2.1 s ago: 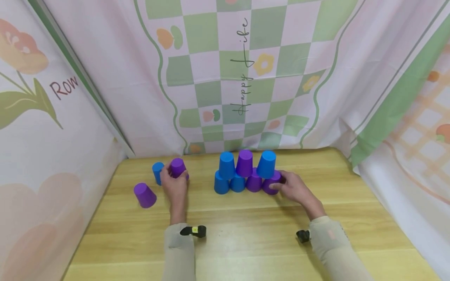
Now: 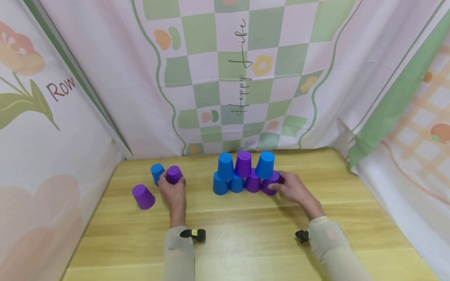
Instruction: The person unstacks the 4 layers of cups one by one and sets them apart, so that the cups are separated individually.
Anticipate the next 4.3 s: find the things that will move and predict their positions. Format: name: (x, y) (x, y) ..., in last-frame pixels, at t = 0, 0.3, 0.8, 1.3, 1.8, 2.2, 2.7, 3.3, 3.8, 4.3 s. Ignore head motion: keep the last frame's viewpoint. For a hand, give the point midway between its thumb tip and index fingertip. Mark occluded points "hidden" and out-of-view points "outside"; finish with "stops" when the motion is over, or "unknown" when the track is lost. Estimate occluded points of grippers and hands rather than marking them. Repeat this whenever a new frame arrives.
left hand: (185, 175) (184, 175) (179, 171) (177, 165) (181, 163) (192, 161) (214, 160) (229, 159) (234, 160) (235, 160)

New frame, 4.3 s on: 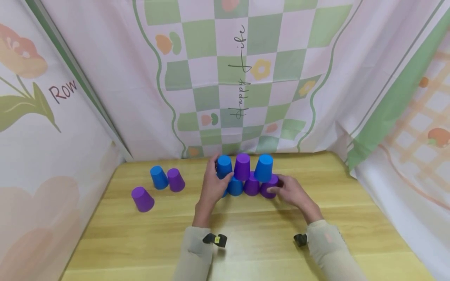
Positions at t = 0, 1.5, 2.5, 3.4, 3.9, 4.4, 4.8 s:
blue plastic cup: (224, 167) (220, 167) (203, 169) (185, 175) (174, 180) (164, 188) (162, 190)
left hand: (234, 163) (231, 162) (214, 165) (195, 171) (184, 178) (174, 186) (173, 188)

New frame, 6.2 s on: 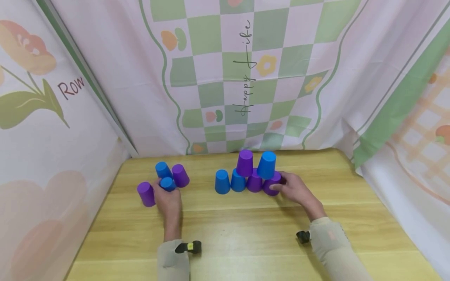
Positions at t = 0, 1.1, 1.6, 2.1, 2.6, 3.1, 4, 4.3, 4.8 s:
left hand: (178, 185) (177, 169) (193, 166) (227, 163) (244, 161) (251, 159) stops

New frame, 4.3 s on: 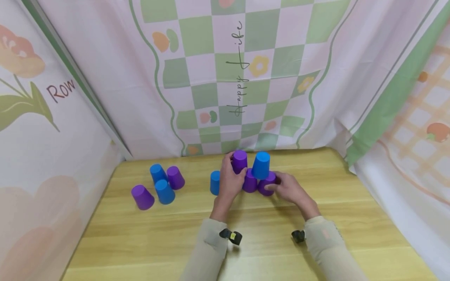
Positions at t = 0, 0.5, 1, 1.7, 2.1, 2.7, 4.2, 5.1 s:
purple plastic cup: (240, 162) (237, 162) (231, 161) (216, 161) (205, 162) (196, 161) (194, 163) (192, 166)
left hand: (249, 160) (247, 160) (240, 159) (226, 160) (216, 159) (207, 158) (206, 162) (203, 164)

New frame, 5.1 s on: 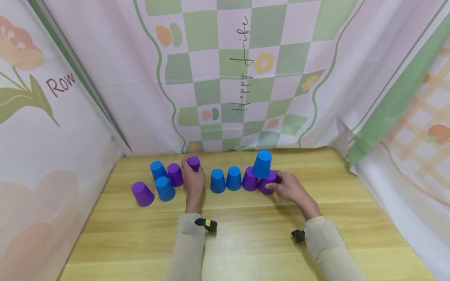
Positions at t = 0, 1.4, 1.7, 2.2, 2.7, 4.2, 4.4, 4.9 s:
blue plastic cup: (262, 164) (262, 164) (262, 164) (262, 164) (262, 164) (260, 162) (257, 162) (248, 163)
left hand: (204, 162) (207, 154) (212, 155) (231, 156) (260, 158) (271, 158) (268, 158) (259, 160)

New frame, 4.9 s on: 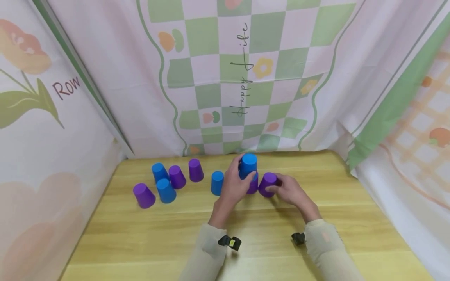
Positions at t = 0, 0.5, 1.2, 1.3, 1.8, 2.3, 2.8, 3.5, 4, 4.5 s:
blue plastic cup: (248, 165) (235, 163) (210, 161) (207, 161) (194, 164) (185, 166) (189, 173) (189, 179) stops
left hand: (258, 162) (245, 159) (219, 157) (216, 157) (203, 159) (194, 163) (200, 171) (199, 178) stops

